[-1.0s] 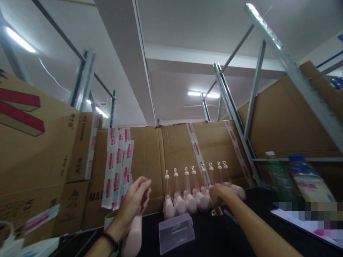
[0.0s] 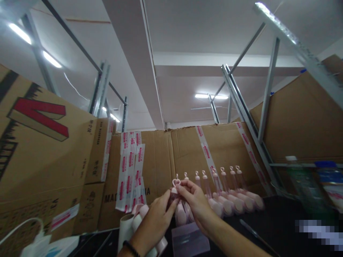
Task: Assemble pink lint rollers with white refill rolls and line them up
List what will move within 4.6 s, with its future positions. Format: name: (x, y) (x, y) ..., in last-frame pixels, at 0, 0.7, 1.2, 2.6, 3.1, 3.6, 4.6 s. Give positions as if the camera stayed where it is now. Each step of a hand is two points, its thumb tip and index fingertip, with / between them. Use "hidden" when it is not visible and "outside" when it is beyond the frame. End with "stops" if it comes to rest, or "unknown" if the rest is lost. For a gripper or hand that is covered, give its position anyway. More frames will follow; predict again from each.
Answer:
pink lint roller with white roll: (159, 245) (137, 214) (137, 217) (158, 222) (163, 221) (169, 227) (175, 241)
pink heart-shaped handle cap: (175, 186) (180, 194) (179, 198) (156, 174) (155, 170) (165, 176) (171, 185)
clear plastic roller cover: (190, 240) (190, 240) (190, 240) (191, 243) (176, 250) (172, 256) (176, 256)
left hand: (180, 200)/(182, 197) (179, 204)/(179, 205) (181, 204)/(178, 207) (159, 180)/(161, 188) (162, 176)/(161, 181) (173, 185)/(169, 184) (182, 195)/(177, 194)
right hand: (177, 186)/(178, 186) (178, 190)/(183, 203) (179, 188)/(185, 201) (183, 229)/(183, 219) (180, 235)/(183, 241) (191, 206)/(185, 211) (190, 207)/(183, 211)

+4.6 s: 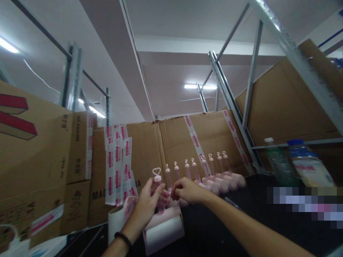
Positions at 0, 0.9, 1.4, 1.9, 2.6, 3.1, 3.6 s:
pink lint roller with white roll: (163, 226) (147, 228) (146, 211) (155, 203) (155, 193) (157, 203) (157, 203)
pink heart-shaped handle cap: (157, 175) (152, 177) (146, 179) (152, 173) stops
clear plastic roller cover: (165, 238) (147, 236) (143, 231) (154, 214) (156, 211) stops
clear plastic roller cover: hidden hidden hidden hidden (124, 218) (126, 218) (134, 222)
left hand: (167, 183)/(163, 183) (154, 189)/(155, 184) (144, 189)/(145, 186) (114, 179)/(118, 177) (117, 199)/(114, 209) (125, 207)/(119, 217) unknown
right hand: (178, 193)/(171, 198) (156, 239)/(153, 227) (140, 241)/(138, 226) (155, 212)/(153, 209) (147, 217)/(148, 207) (139, 239)/(139, 229) (137, 231)/(132, 215)

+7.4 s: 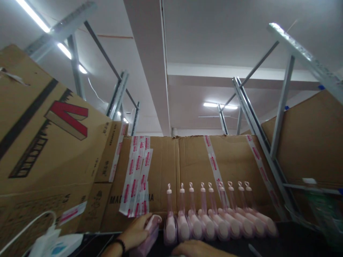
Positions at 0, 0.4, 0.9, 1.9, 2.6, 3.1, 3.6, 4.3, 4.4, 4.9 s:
white refill roll: hidden outside (199, 256) outside (204, 251) (214, 244) (213, 236) (212, 236) (212, 236) (211, 233)
pink lint roller frame: (151, 232) (148, 237) (151, 235) (155, 237) (172, 217) (187, 248) stops
clear plastic roller cover: (146, 243) (143, 248) (147, 246) (150, 251) outside outside outside outside outside (160, 256)
left hand: (157, 226)/(161, 221) (158, 226)/(156, 226) (158, 229)/(152, 228) (165, 225)/(161, 225) (172, 199)/(171, 204) (190, 229)/(185, 227) (191, 232)/(185, 225) (183, 220)/(182, 208) (177, 209)/(176, 208) (158, 247)/(155, 241)

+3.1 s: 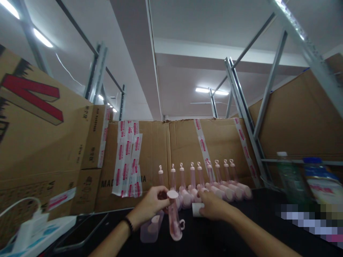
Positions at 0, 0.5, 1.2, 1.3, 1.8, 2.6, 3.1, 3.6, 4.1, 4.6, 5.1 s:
white refill roll: (199, 210) (197, 204) (197, 205) (197, 204) (196, 202) (195, 204) (195, 204) (195, 204) (195, 198) (198, 205) (209, 204)
clear plastic roller cover: (152, 228) (152, 228) (152, 228) (152, 228) (150, 225) (143, 210) (146, 199) (148, 194) (135, 227) (154, 238) (154, 238)
round pink end cap: (155, 219) (155, 219) (155, 219) (155, 219) (155, 220) (151, 225) (146, 232) stops
round pink end cap: (152, 228) (152, 228) (152, 228) (152, 228) (152, 229) hidden hidden (144, 242) stops
left hand: (176, 200)/(172, 200) (177, 203)/(173, 198) (169, 193)/(169, 185) (164, 185)/(165, 185) (149, 219)/(146, 215) (140, 203)/(145, 199) (134, 198)/(146, 184) (138, 194)/(147, 184) (147, 224)/(146, 225) (159, 210)/(158, 211) (169, 211)/(172, 196)
right hand: (204, 212)/(198, 201) (199, 207)/(194, 200) (201, 209)/(194, 201) (200, 209)/(194, 201) (196, 206)/(190, 200) (195, 209)/(189, 204) (195, 211)/(189, 207) (195, 210)/(190, 205) (192, 199)/(187, 199) (191, 192)/(186, 194) (179, 220)/(172, 213)

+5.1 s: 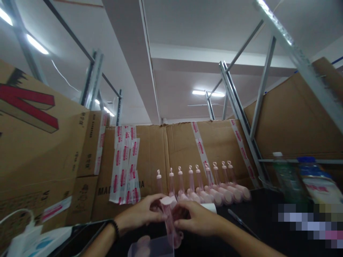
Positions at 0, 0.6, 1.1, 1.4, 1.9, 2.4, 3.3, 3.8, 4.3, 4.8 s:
white refill roll: (208, 208) (198, 209) (200, 206) (187, 213) (185, 213) (185, 207) (181, 196) stops
pink lint roller frame: (171, 222) (164, 220) stops
round pink end cap: (144, 241) (144, 241) (144, 241) (144, 241) (146, 238) (143, 211) (172, 190) (174, 191) stops
left hand: (168, 218)/(171, 202) (170, 209)/(164, 207) (163, 191)/(162, 194) (150, 219)/(145, 218) (146, 241)/(145, 236) (145, 213)/(141, 212) (168, 198)/(167, 190) (168, 197)/(169, 189) (169, 198)/(171, 190) (170, 199)/(170, 192)
right hand: (178, 227)/(171, 220) (203, 213)/(196, 204) (198, 210)/(196, 199) (186, 207)/(188, 199) (183, 211)/(185, 201) (182, 209)/(183, 200) (177, 209)/(175, 192) stops

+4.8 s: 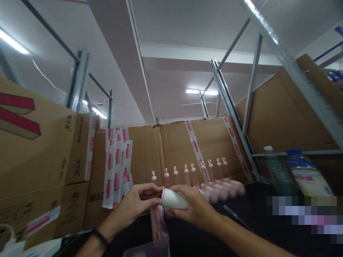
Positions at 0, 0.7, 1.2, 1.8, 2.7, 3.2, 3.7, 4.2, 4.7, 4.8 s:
white refill roll: (175, 199) (175, 191) (180, 198) (188, 199) (191, 197) (187, 189) (176, 183) (174, 186) stops
round pink end cap: (163, 197) (165, 186) (172, 180) (180, 183) (186, 180) (191, 174) (191, 183) (189, 185) stops
round pink end cap: (138, 254) (138, 254) (138, 254) (138, 254) (135, 202) (134, 181) (156, 187) (157, 186) (157, 185) (158, 183)
left hand: (163, 202)/(164, 195) (164, 192)/(168, 182) (159, 187)/(164, 183) (145, 241)/(133, 241) outside/(137, 246) (140, 183)/(134, 182) (159, 196)/(158, 183) (158, 195)/(158, 182) (159, 193)/(161, 181) (158, 190)/(160, 182)
right hand: (171, 214)/(169, 194) (169, 201)/(169, 189) (177, 197)/(172, 175) (178, 196)/(178, 186) (186, 181)/(185, 182) (186, 176)/(188, 178) (179, 183)/(182, 179) (176, 189)/(179, 182) stops

